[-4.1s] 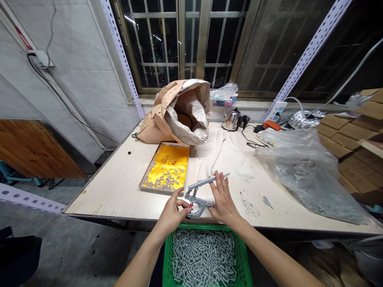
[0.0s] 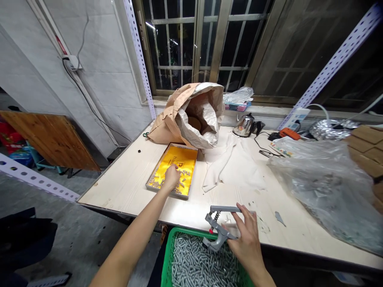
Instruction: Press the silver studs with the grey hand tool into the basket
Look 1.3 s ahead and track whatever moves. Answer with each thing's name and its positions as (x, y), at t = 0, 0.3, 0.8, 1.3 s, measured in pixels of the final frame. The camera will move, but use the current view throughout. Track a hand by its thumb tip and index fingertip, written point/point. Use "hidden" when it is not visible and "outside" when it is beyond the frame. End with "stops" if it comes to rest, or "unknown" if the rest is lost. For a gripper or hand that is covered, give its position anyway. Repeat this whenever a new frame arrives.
grey hand press tool: (220, 226) (216, 211) (218, 213) (218, 214)
left hand: (179, 171)/(178, 169) (174, 173)/(173, 170) (179, 180)/(181, 181) (188, 187)/(190, 185)
right hand: (226, 223)/(230, 212) (223, 208)/(226, 198) (225, 212)/(228, 200) (224, 212)/(227, 200)

